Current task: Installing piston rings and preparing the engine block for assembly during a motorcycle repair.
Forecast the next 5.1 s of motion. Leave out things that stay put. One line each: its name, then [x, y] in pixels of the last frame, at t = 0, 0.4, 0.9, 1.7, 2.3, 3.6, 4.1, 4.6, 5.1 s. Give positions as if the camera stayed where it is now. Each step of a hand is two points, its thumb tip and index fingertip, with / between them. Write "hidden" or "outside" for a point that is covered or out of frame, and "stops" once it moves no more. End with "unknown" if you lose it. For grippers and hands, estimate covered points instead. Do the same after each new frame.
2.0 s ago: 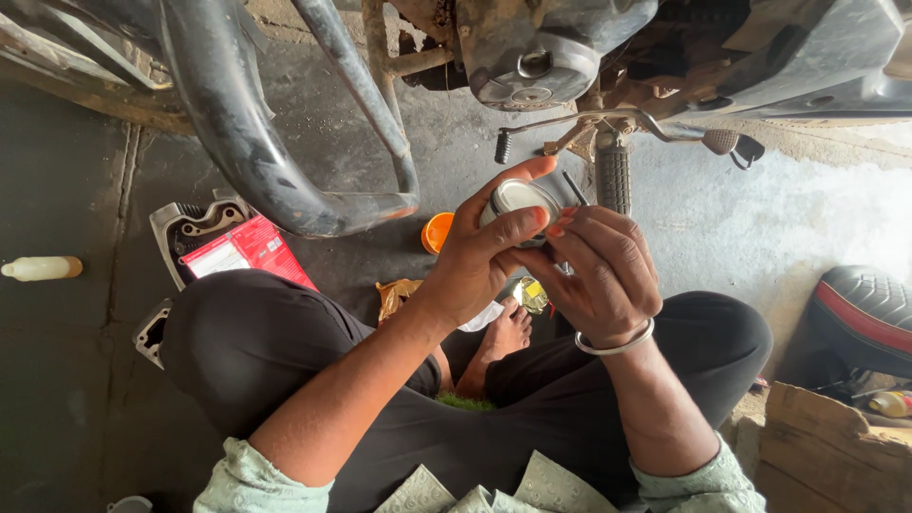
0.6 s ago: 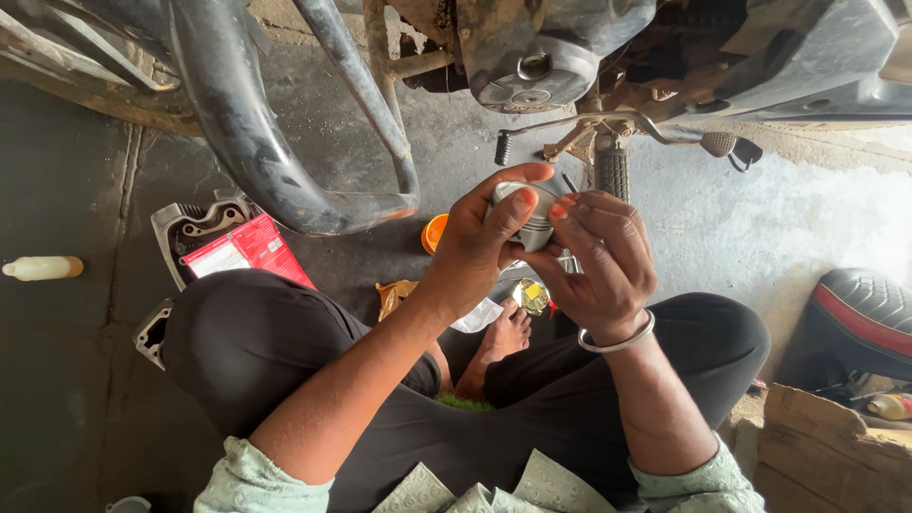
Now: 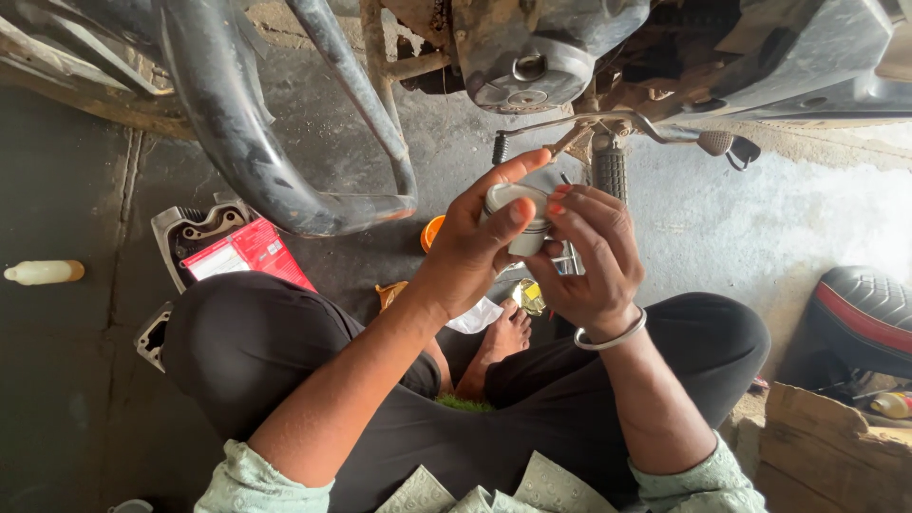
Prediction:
silver engine piston: [520, 218] [520, 215] [521, 221] [524, 219] [525, 210] [523, 225] [531, 240] stops
left hand: [517, 205]/[545, 158] [524, 203]/[549, 167] [507, 193]/[552, 177] [510, 185]/[547, 183] [508, 177]/[547, 178] [481, 162]/[561, 184] [503, 178]/[567, 193] [502, 183]/[570, 202] [505, 189]/[573, 203]
right hand: [513, 250]/[558, 205] [510, 247]/[549, 208] [509, 249]/[549, 210] [525, 237]/[548, 212] [514, 238]/[543, 205] [516, 256]/[551, 206] [500, 268]/[542, 211] [501, 270]/[543, 223] [503, 269]/[547, 225]

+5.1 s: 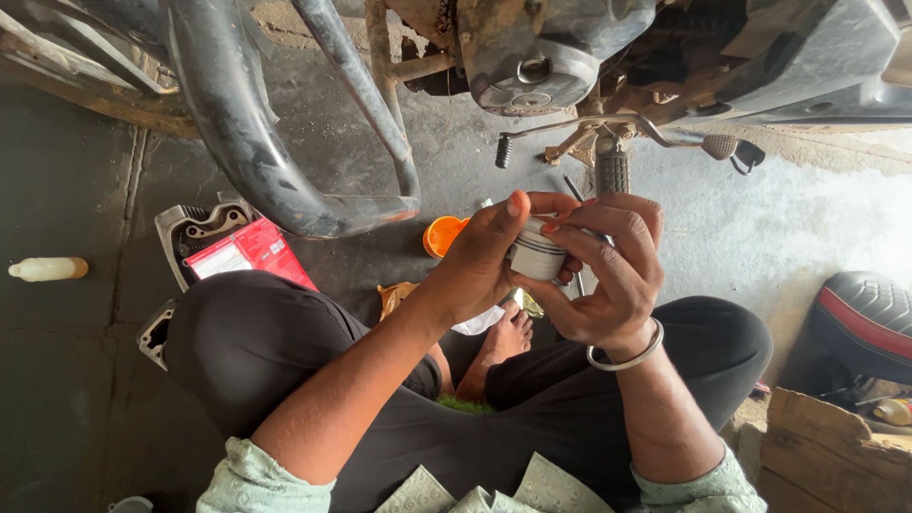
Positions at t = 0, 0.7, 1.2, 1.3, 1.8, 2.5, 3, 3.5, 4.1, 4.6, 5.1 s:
silver engine piston: [537, 249] [540, 261] [549, 259] [525, 250] hidden hidden hidden [501, 242] stops
flat steel scraper blade: hidden hidden hidden hidden hidden hidden hidden [660, 190] [672, 120] [694, 69] outside
left hand: [508, 194]/[576, 209] [537, 250]/[553, 177] [480, 169]/[487, 155] [456, 153]/[475, 148] [450, 119]/[491, 128] [446, 129]/[498, 135] [527, 178]/[534, 163] [528, 348]/[503, 310] [543, 354]/[537, 341] [549, 337]/[545, 322] [591, 203]/[593, 190]
right hand: [506, 275]/[550, 231] [548, 321]/[572, 181] [535, 280]/[561, 200] [516, 269]/[525, 209] [479, 236]/[483, 196] [523, 220]/[525, 220] [528, 222]/[534, 185] [654, 228]/[770, 90] [752, 137]/[798, 123] [771, 96]/[807, 78] [684, 68]/[711, 6]

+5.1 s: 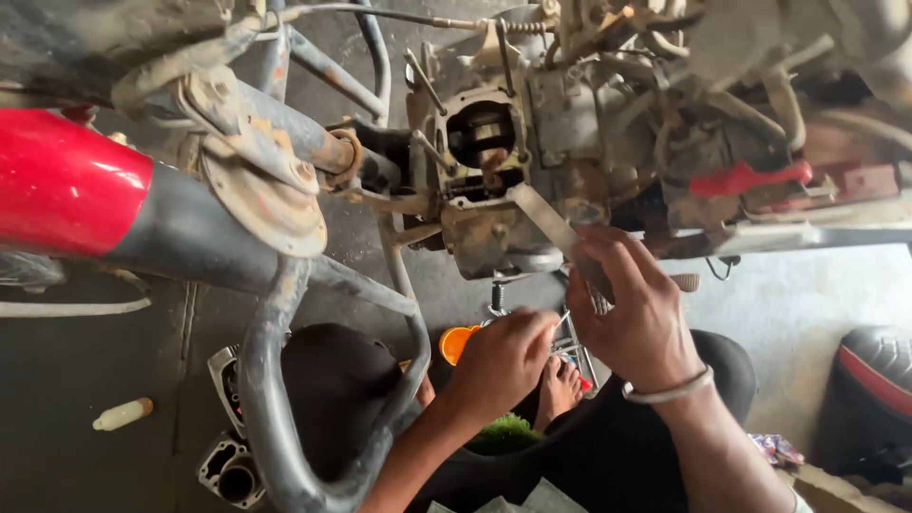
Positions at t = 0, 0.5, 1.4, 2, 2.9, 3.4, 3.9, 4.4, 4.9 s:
flat steel scraper blade: [561, 239] [549, 242] [535, 258] [540, 242] [552, 243] [622, 299] [589, 229] [571, 228] [559, 235]
left hand: [550, 332]/[551, 321] [525, 256]/[523, 214] [531, 266]/[536, 233] [531, 259]/[518, 202] [545, 272]/[536, 227] [541, 394]/[556, 369] outside/[529, 406] [488, 237]/[482, 155] [486, 197]/[500, 175]
right hand: [576, 275]/[579, 253] [550, 288]/[544, 240] [532, 299]/[539, 256] [534, 282]/[539, 234] [546, 274]/[554, 238] [621, 324]/[640, 281] [591, 259]/[595, 217] [575, 257]/[579, 222] [560, 262]/[561, 228]

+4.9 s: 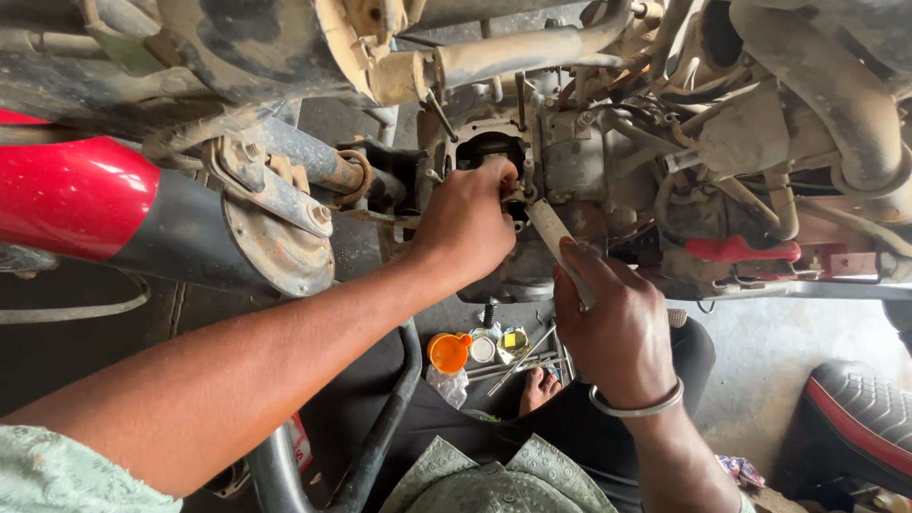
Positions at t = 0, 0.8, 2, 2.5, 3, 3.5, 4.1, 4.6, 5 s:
flat steel scraper blade: [561, 251] [558, 237] [549, 249] [543, 253] [546, 250] [546, 242] [549, 241] [560, 248] [607, 252]
left hand: [499, 210]/[513, 191] [504, 224]/[520, 185] [498, 217]/[517, 199] [496, 217]/[517, 198] [499, 221]/[519, 193] [500, 230]/[517, 204] [503, 232]/[514, 207] [534, 208]/[530, 198] [545, 200]/[542, 196]
right hand: [560, 274]/[564, 244] [561, 256]/[563, 233] [571, 265]/[564, 243] [571, 273]/[570, 253] [572, 272]/[572, 253] [563, 270]/[559, 242] [567, 263]/[561, 229] [579, 273]/[576, 245] [610, 289]/[613, 256]

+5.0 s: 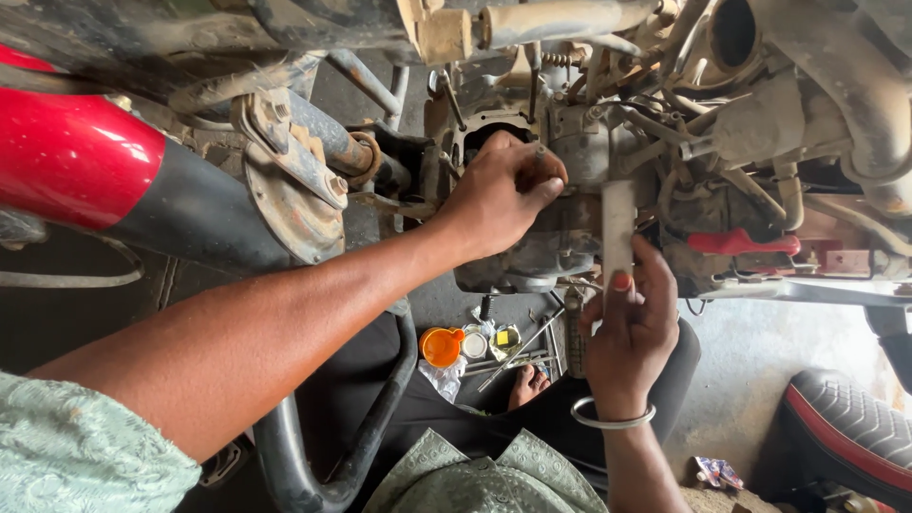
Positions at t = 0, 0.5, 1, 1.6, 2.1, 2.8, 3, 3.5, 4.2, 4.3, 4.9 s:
flat steel scraper blade: [617, 239] [626, 167] [621, 241] [579, 228] [569, 217] [571, 228] [559, 216] [557, 213] [571, 208] [581, 210] [570, 209]
left hand: [557, 186]/[554, 182] [559, 185]/[551, 181] [528, 193]/[538, 183] [513, 203]/[534, 172] [518, 204]/[536, 168] [512, 197]/[529, 179] [507, 196]/[525, 181] [512, 202]/[526, 187] stops
right hand: [618, 277]/[623, 244] [567, 200]/[578, 177] [578, 273]/[581, 265] [591, 258]/[594, 215] [582, 236]/[581, 204] [587, 248]/[583, 212] [586, 268]/[576, 221] [590, 271]/[573, 222] [618, 269]/[592, 219] [623, 273]/[600, 224] [599, 260]/[591, 214]

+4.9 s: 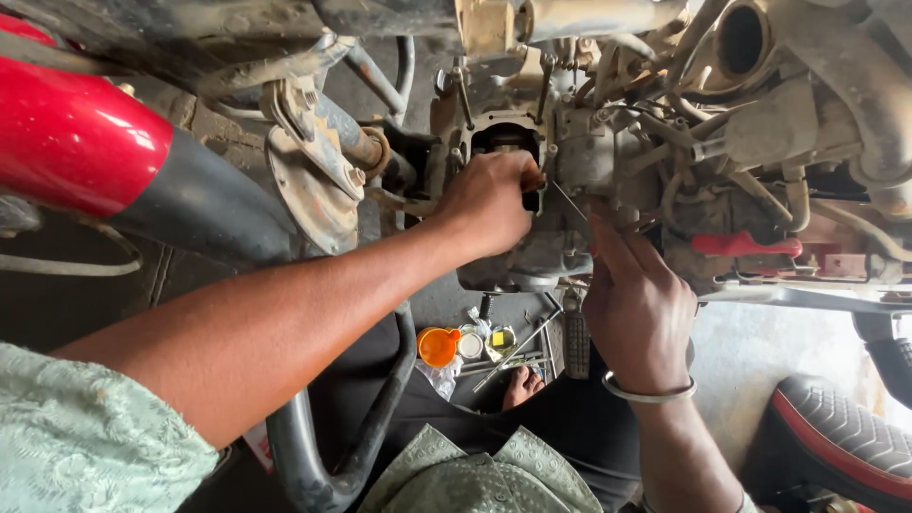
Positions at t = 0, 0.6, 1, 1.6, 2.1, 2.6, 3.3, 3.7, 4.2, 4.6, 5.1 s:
flat steel scraper blade: [576, 208] [576, 247] [586, 228] [582, 239] [525, 252] [512, 251] [497, 252] [496, 250] [493, 250] [501, 247] [507, 250]
left hand: [517, 202]/[534, 186] [507, 200]/[531, 184] [505, 203]/[530, 186] [498, 196]/[524, 191] [442, 236]/[442, 246] [437, 266]/[441, 267] [428, 274]/[436, 268] [426, 273]/[438, 260] [426, 270]/[439, 253] [439, 266]/[442, 261] [451, 264]/[451, 259]
right hand: [603, 259]/[597, 213] [621, 288]/[596, 249] [614, 255]/[604, 225] [602, 254]/[610, 221] [541, 256]/[538, 237] [517, 273]/[518, 238] [503, 277]/[498, 245] [499, 272]/[497, 241] [495, 271]/[492, 244] [504, 269]/[504, 242] [508, 271]/[508, 244]

